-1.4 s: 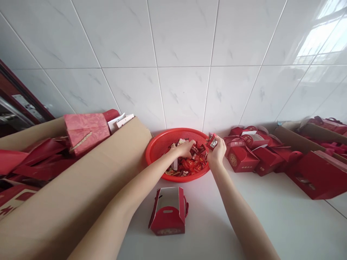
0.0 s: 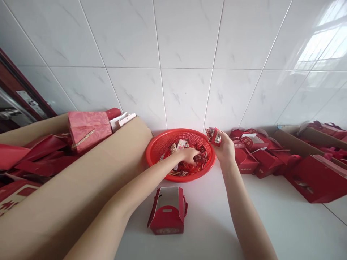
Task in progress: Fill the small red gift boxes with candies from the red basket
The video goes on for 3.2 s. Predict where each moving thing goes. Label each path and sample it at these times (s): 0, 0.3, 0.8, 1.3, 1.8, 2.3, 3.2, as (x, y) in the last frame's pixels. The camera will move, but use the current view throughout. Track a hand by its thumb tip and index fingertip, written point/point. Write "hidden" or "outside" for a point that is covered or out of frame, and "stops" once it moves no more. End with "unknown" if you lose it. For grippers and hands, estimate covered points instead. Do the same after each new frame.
red gift box with red cord handle: (168, 212) (168, 212) (168, 212) (168, 212) (168, 212) (175, 210) (175, 213)
handful of red wrapped candies: (214, 136) (211, 137) (211, 138) (199, 143) (199, 144) (197, 148) (203, 144)
left hand: (195, 166)/(200, 157) (196, 163)/(198, 162) (194, 150)/(187, 152) (191, 144)/(189, 146) (171, 182)/(170, 184) (172, 201)/(181, 192) (189, 158)/(184, 161)
right hand: (217, 131)/(217, 131) (214, 131)/(214, 132) (212, 132)/(212, 132) (199, 135)/(201, 137) (197, 136)/(200, 138) (193, 143)/(193, 143) (200, 136)/(203, 138)

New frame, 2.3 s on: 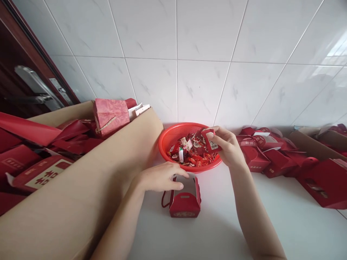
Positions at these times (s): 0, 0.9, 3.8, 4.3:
handful of red wrapped candies: (211, 140) (216, 137) (184, 183) (188, 189)
left hand: (183, 188)/(191, 181) (199, 151)/(194, 153) unknown
right hand: (207, 134)/(207, 135) (214, 129)/(215, 132) (186, 189)/(181, 185) (188, 187)/(186, 189)

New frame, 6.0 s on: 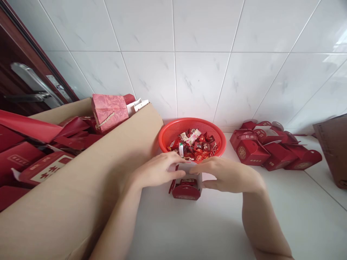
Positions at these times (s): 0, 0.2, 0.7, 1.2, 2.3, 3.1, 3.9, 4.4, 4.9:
red gift box with red cord handle: (187, 183) (187, 183) (187, 183) (187, 183) (187, 190) (186, 188) (187, 189) (183, 195) (182, 192)
red wrapped candy: hidden hidden (196, 146) (199, 142) (184, 181) hidden hidden hidden hidden
left hand: (185, 171)/(190, 162) (190, 146)/(193, 146) (193, 153)/(196, 152) (200, 147)/(201, 137) (176, 195)/(181, 181) (176, 191)/(176, 173) (184, 184)/(177, 176) (189, 198)/(187, 185) (179, 190)/(187, 179)

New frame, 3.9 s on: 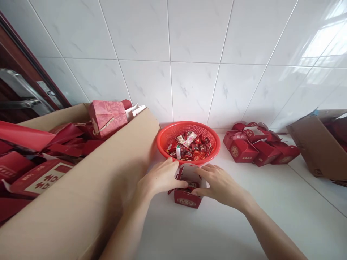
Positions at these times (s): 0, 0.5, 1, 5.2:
red gift box with red cord handle: (189, 188) (185, 194) (184, 191) (301, 170)
left hand: (185, 183)/(178, 177) (191, 197)/(188, 185) (181, 190)/(187, 179) unknown
right hand: (193, 188)/(197, 183) (187, 194)/(192, 166) (190, 193)/(187, 186) (201, 188)/(193, 187)

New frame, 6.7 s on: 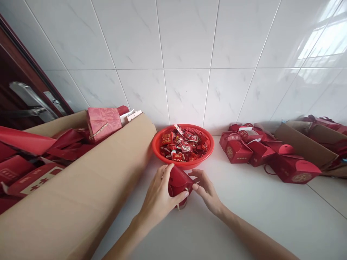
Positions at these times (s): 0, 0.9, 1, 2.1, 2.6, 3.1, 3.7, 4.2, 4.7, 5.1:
red gift box with beige rope handle: (179, 185) (182, 193) (180, 193) (173, 194) (176, 195) (176, 195) (176, 196) (179, 191) stops
left hand: (184, 189)/(174, 164) (181, 189)/(183, 171) (177, 188)/(183, 173) (157, 204)/(168, 208) (162, 201)/(168, 205) (159, 195)/(176, 183) (169, 197)/(165, 171) (173, 188)/(167, 168) (166, 169)/(163, 160) (172, 149)/(176, 145)
right hand: (193, 183)/(191, 173) (184, 195)/(186, 174) (186, 191)/(186, 175) (190, 192)/(178, 179) (183, 197)/(179, 181) (185, 194)/(186, 197) (189, 200)/(187, 178) (190, 189)/(191, 174) (193, 171)/(194, 168) (195, 140)/(193, 139)

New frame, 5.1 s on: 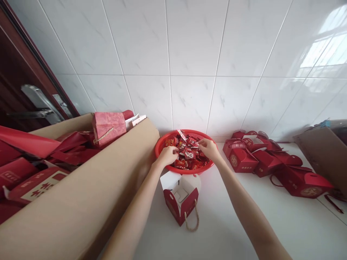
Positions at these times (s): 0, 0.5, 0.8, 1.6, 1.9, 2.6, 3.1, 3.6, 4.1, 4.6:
handful of red wrapped candies: hidden (196, 146) (197, 141) (194, 142) (200, 138) (199, 138) (194, 142) (202, 137) (205, 137) (205, 136)
left hand: (176, 155)/(179, 151) (176, 156)/(178, 146) (178, 151)/(180, 145) (177, 144)/(180, 143) (179, 154)/(181, 150) (181, 159)/(186, 149) (184, 155)/(185, 148) (180, 158)/(187, 155) (179, 140)/(183, 139) (183, 143)/(187, 141)
right hand: (199, 146)/(197, 145) (194, 150)/(192, 145) (197, 141)/(199, 138) (191, 142)/(192, 142) (198, 138)/(199, 139) (196, 140)/(196, 139) (192, 145)/(192, 139) (198, 139)/(200, 137) (203, 139)/(206, 139) (203, 138)/(206, 139)

